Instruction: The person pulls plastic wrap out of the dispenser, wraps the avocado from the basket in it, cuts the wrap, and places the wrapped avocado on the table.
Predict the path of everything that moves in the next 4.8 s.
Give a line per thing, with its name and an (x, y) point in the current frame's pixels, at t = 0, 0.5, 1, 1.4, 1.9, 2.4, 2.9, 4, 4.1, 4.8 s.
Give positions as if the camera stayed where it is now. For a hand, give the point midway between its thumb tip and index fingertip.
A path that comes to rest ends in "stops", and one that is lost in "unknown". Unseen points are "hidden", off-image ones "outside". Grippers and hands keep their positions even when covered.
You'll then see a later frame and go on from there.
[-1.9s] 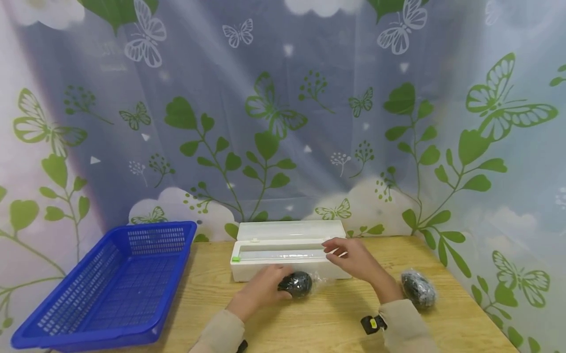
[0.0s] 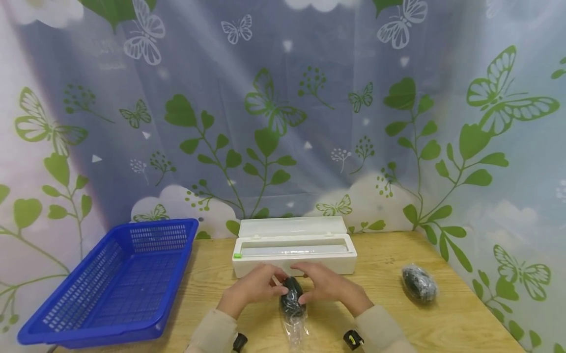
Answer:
dark avocado in plastic wrap: (292, 297) (292, 297) (292, 298) (293, 300) (292, 302) (291, 303) (291, 303) (292, 272) (293, 273) (294, 297)
left hand: (288, 282) (287, 282) (289, 284) (289, 290) (288, 293) (286, 300) (287, 299) (288, 263) (286, 260) (289, 280)
right hand: (294, 277) (293, 277) (294, 283) (295, 292) (293, 293) (294, 301) (296, 302) (292, 266) (293, 268) (297, 278)

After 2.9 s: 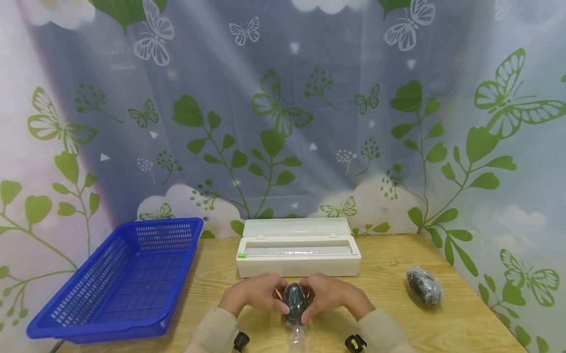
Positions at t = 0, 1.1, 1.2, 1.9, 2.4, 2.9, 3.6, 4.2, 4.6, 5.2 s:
dark avocado in plastic wrap: (294, 303) (296, 272) (297, 274) (298, 298) (301, 304) stops
left hand: (290, 299) (292, 264) (290, 260) (293, 280) (297, 286) (300, 272) (300, 283) (297, 286) (296, 286) (298, 282)
right hand: (300, 303) (296, 266) (297, 269) (301, 278) (306, 277) (305, 269) (303, 268) (302, 281) stops

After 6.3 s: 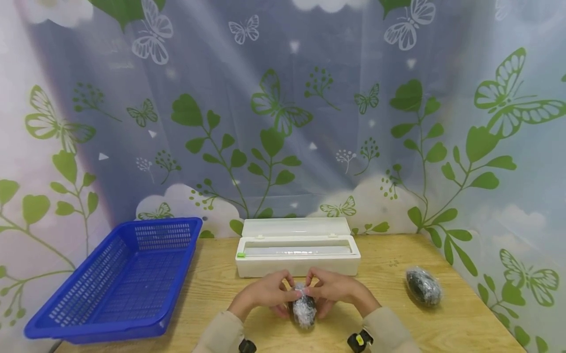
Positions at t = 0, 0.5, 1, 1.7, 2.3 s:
dark avocado in plastic wrap: (303, 307) (303, 308) (308, 291) (363, 279) (382, 282)
left hand: (297, 285) (299, 284) (305, 270) (354, 262) (372, 265)
right hand: (305, 283) (305, 284) (311, 270) (360, 261) (379, 262)

